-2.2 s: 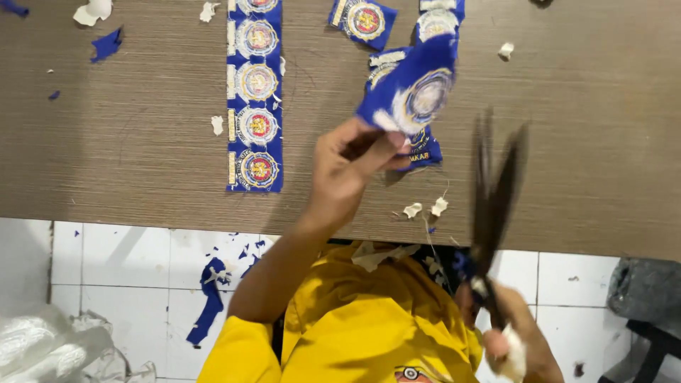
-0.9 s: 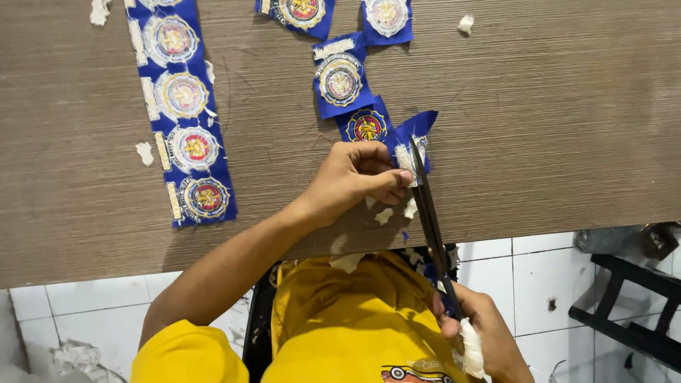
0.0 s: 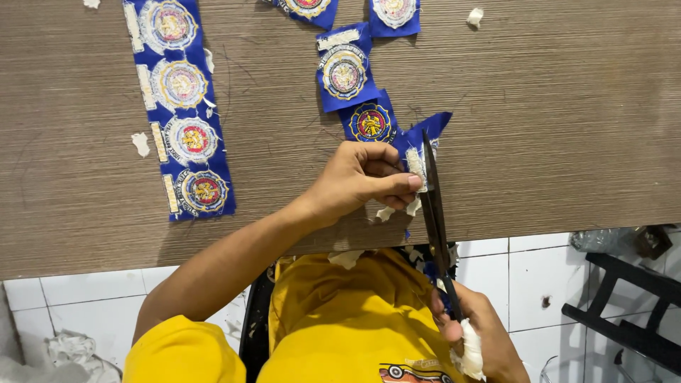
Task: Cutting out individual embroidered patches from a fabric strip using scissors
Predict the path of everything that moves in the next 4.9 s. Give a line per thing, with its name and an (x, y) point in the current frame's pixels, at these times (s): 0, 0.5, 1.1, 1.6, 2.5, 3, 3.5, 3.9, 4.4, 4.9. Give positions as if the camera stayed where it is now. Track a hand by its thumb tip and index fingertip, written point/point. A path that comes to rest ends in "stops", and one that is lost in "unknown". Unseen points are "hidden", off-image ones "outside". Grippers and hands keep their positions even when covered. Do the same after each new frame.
large black scissors: (439, 249) (441, 248) (440, 247) (438, 250) (448, 255) stops
blue fabric piece with embroidered patch: (421, 149) (423, 151) (425, 151) (421, 151) (427, 161) (425, 159) (429, 159) (437, 161) (428, 167) (433, 165)
left hand: (418, 183)/(405, 180) (419, 186)/(405, 182) (418, 187)/(404, 186) (416, 186)/(409, 178) (416, 188)/(414, 164) (417, 190)/(413, 181) (415, 181)/(407, 175) (418, 189)/(394, 155) (415, 184)/(389, 156) (414, 185)/(380, 156)
right hand: (459, 330)/(443, 316) (459, 325)/(442, 316) (449, 319)/(441, 316) (442, 318)/(435, 318) (450, 323)/(444, 317) (458, 325)/(445, 320) (466, 329)/(450, 323) (478, 335)/(455, 320) (462, 321)/(460, 318) (463, 324)/(461, 320)

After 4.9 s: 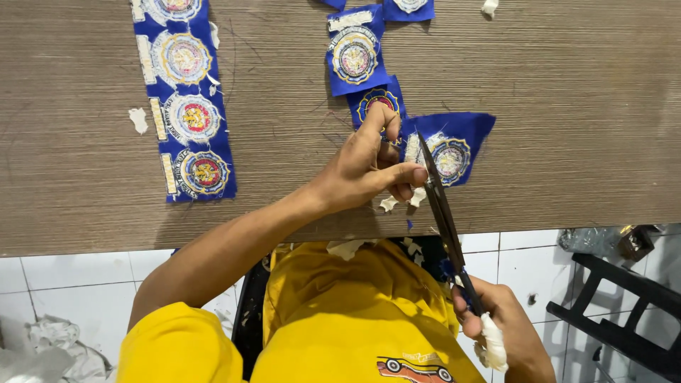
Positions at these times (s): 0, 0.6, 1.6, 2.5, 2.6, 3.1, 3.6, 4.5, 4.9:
large black scissors: (452, 249) (445, 244) (444, 232) (441, 224) (441, 226) (438, 223) stops
blue fabric piece with embroidered patch: (445, 152) (435, 134) (440, 115) (411, 126) (412, 126) (411, 130) (404, 135) (401, 143) (406, 158)
left hand: (424, 172)/(391, 142) (423, 170)/(409, 126) (411, 146)/(407, 119) (421, 161)/(415, 131) (421, 161)/(414, 130) (421, 161)/(412, 154) (424, 161)/(412, 153) (418, 157)/(411, 150) (425, 165)/(420, 161)
right hand: (461, 315)/(459, 311) (448, 306)/(442, 307) (454, 300)/(441, 288) (472, 302)/(430, 284) (471, 304)/(427, 284) (469, 308)/(425, 283) (460, 299)/(417, 272) (433, 261)/(431, 278) (453, 295)/(422, 276)

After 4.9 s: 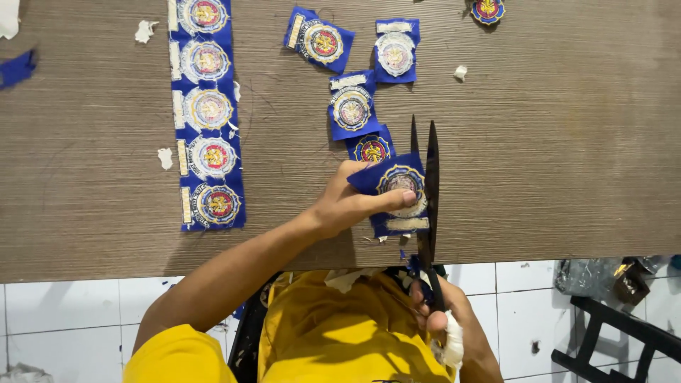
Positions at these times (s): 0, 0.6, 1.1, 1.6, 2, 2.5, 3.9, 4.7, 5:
left hand: (413, 197)/(409, 194) (415, 202)/(414, 199) (412, 198)/(406, 198) (405, 197)/(407, 189) (409, 194)/(398, 197) (412, 201)/(409, 203) (411, 202)/(412, 179) stops
right hand: (443, 315)/(416, 303) (436, 312)/(411, 302) (438, 315)/(417, 301) (433, 312)/(423, 307) (429, 313)/(421, 304) (420, 293)/(417, 302) (456, 330)/(432, 316) (456, 330)/(428, 312) (459, 328)/(428, 311)

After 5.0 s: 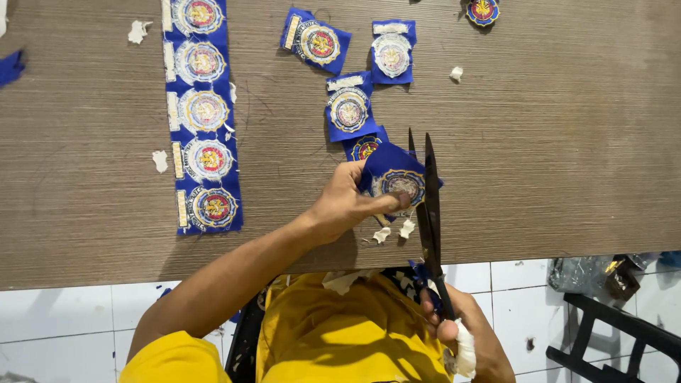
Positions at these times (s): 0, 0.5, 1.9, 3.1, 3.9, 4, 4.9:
blue fabric piece with embroidered patch: (397, 181) (397, 181) (395, 199) (389, 207) (394, 216) (393, 214) (385, 212)
left hand: (407, 200)/(406, 181) (408, 201)/(408, 180) (409, 203)/(410, 203) (405, 220)/(403, 218) (410, 216)/(391, 222) (408, 217)/(399, 222) (399, 216)/(397, 219)
right hand: (459, 329)/(427, 313) (454, 323)/(427, 313) (441, 320)/(435, 318) (450, 338)/(434, 325) (449, 333)/(428, 315) (450, 335)/(430, 316) (447, 339)/(438, 326)

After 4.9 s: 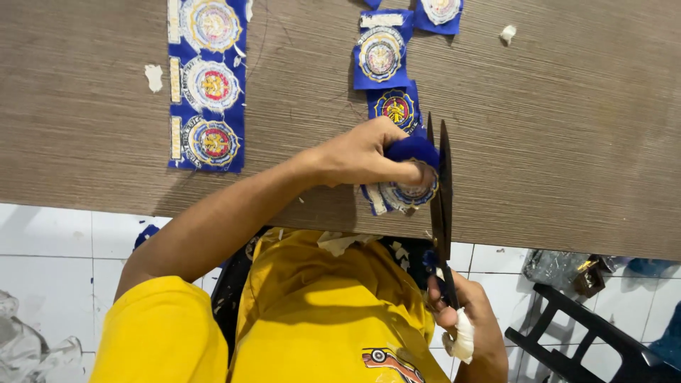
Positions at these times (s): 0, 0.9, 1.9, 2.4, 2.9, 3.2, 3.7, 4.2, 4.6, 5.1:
large black scissors: (443, 238) (451, 223) (441, 241) (443, 236) (441, 236) (443, 226) (442, 216) (446, 215) stops
blue fabric piece with embroidered patch: (409, 176) (426, 177) (432, 104) (430, 117) (428, 111) (429, 115) (426, 112) (430, 131) stops
left hand: (424, 183)/(421, 185) (430, 200)/(449, 164) (426, 118)/(419, 114) (434, 148)/(432, 108) (430, 132)/(426, 121) (432, 139)/(426, 133) (429, 137)/(425, 131) (430, 154)/(424, 153) (432, 162)/(427, 157) (426, 160)/(422, 159)
right hand: (447, 315)/(433, 301) (439, 290)/(429, 284) (456, 321)/(424, 294) (439, 295)/(428, 288) (465, 314)/(424, 290) (456, 307)/(427, 285) (428, 285)/(431, 284) (432, 288)/(430, 279) (435, 267)/(429, 273) (449, 299)/(433, 285)

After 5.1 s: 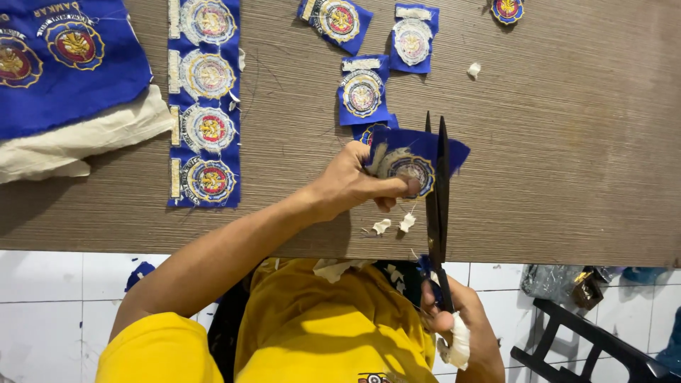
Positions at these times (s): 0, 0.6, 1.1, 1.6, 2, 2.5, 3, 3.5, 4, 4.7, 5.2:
large black scissors: (437, 240) (435, 252) (435, 245) (437, 247) (436, 254) (432, 251) (430, 244) (434, 239) (444, 230) (435, 258) (431, 256)
blue fabric piece with embroidered patch: (413, 164) (405, 170) (410, 180) (409, 178) (402, 185) (405, 188) (409, 187) (410, 186) (410, 169) (393, 133) (413, 140)
left hand: (410, 188)/(407, 187) (399, 193)/(390, 193) (418, 197)/(401, 204) (416, 195)/(395, 202) (400, 200)/(376, 202) (413, 199)/(394, 204) (419, 198)/(410, 205) (419, 199)/(412, 207) (419, 198)/(412, 175) (403, 148)/(399, 124) (408, 162)/(405, 143)
right hand: (443, 318)/(428, 305) (419, 316)/(432, 316) (448, 326)/(422, 306) (441, 311)/(427, 308) (441, 328)/(432, 315) (451, 321)/(426, 310) (438, 327)/(416, 302) (438, 316)/(419, 299) (428, 293)/(426, 297) (457, 333)/(419, 310) (448, 331)/(422, 311)

